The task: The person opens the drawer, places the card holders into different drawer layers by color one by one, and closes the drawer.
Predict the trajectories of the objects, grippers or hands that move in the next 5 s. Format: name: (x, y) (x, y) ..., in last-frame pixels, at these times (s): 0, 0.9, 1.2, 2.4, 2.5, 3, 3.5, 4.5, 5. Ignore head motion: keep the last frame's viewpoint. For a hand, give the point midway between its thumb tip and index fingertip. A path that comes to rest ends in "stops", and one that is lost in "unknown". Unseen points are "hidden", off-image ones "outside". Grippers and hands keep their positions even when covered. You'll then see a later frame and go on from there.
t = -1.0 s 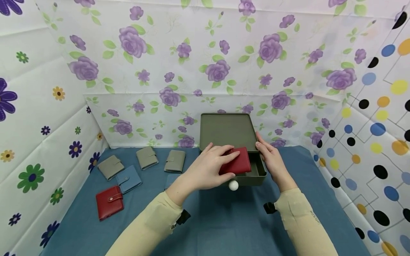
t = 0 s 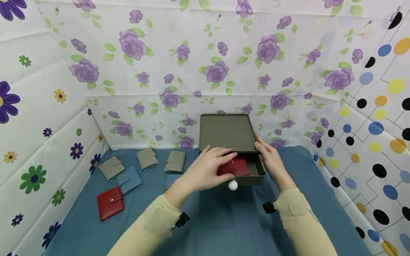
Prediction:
left hand: (232, 164) (230, 164) (228, 165) (207, 158) (206, 158) (197, 156) (162, 171) (120, 190) (116, 193)

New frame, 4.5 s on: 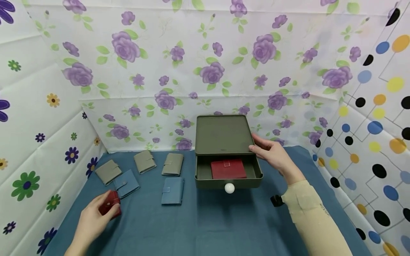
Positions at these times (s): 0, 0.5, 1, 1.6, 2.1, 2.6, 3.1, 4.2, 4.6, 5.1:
left hand: (116, 194) (112, 197) (107, 206) stops

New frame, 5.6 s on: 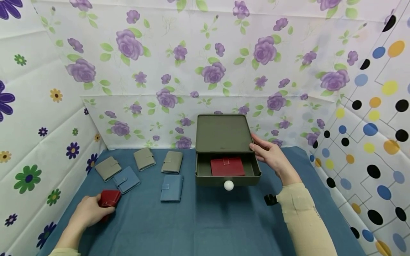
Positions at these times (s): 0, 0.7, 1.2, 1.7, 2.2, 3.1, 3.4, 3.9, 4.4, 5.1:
red card holder: (109, 200) (118, 192) (132, 185) (141, 182) (148, 179) (174, 169) (182, 168) (193, 166) (205, 162) (213, 165)
left hand: (109, 202) (117, 190) (131, 185) (141, 181) (148, 178) (174, 170) (182, 169) (192, 167) (203, 163) (211, 164)

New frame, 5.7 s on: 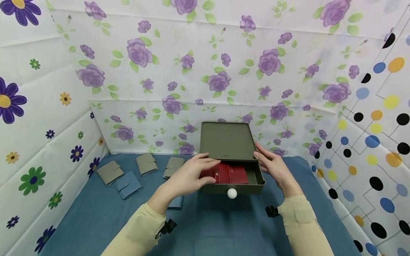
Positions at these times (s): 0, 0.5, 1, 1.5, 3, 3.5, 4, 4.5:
left hand: (215, 170) (218, 172) (218, 170) (209, 160) (207, 193) (218, 196) (225, 196) (230, 196)

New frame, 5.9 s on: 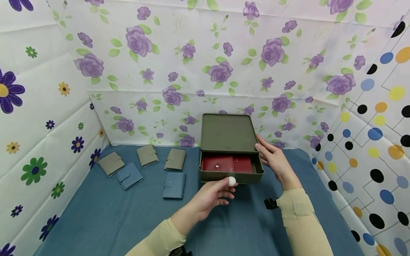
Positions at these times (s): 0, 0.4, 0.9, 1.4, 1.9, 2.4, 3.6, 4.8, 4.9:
dark green drawer with white knob: (231, 169) (230, 168) (230, 165) (230, 162) (230, 159) stops
left hand: (230, 181) (230, 177) (229, 174) (229, 170) (228, 165) (228, 162) (223, 172) (227, 172) (227, 172)

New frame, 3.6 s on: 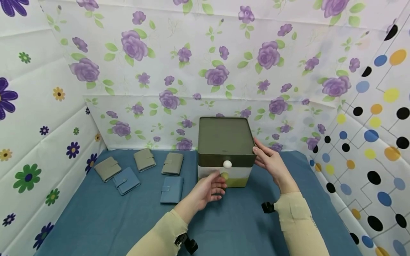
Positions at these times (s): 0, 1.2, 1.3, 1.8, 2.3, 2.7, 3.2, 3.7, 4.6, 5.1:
white drawer with yellow-green knob: (226, 172) (226, 172) (226, 172) (226, 172) (226, 172) (226, 172) (226, 173) (226, 175) (226, 180) (226, 182)
left hand: (221, 175) (224, 175) (224, 175) (224, 175) (224, 174) (224, 175) (223, 175) (224, 178) (226, 189) (226, 190)

